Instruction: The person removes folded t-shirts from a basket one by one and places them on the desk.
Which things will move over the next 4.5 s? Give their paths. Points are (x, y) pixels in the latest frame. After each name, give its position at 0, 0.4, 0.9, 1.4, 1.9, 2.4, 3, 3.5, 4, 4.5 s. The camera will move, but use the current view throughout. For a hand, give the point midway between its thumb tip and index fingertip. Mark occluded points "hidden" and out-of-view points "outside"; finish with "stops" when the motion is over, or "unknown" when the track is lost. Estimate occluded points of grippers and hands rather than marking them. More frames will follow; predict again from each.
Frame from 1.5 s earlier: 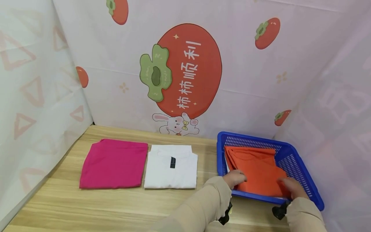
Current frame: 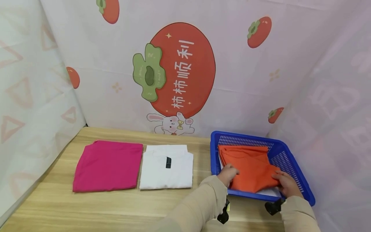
folded orange t-shirt: (250, 168) (250, 168) (250, 168) (252, 166) (251, 167) (227, 173) (205, 190) (186, 199) (160, 204) (130, 213)
left hand: (238, 170) (242, 171) (239, 170) (236, 162) (230, 160) (208, 166) (183, 177) (162, 186) (136, 193) (105, 204)

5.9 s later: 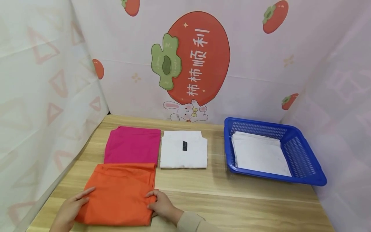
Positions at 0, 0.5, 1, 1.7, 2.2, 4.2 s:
right hand: (146, 206) (145, 204) (154, 201) (190, 178) (217, 165) (282, 163)

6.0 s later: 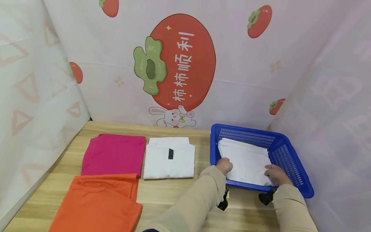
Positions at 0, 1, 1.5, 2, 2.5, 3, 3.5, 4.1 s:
folded plain white t-shirt: (246, 163) (251, 159) (244, 160) (217, 170) (188, 181) (169, 191) (162, 205) (162, 217)
left hand: (230, 165) (232, 155) (223, 152) (197, 162) (171, 173) (156, 183) (148, 199) (144, 217)

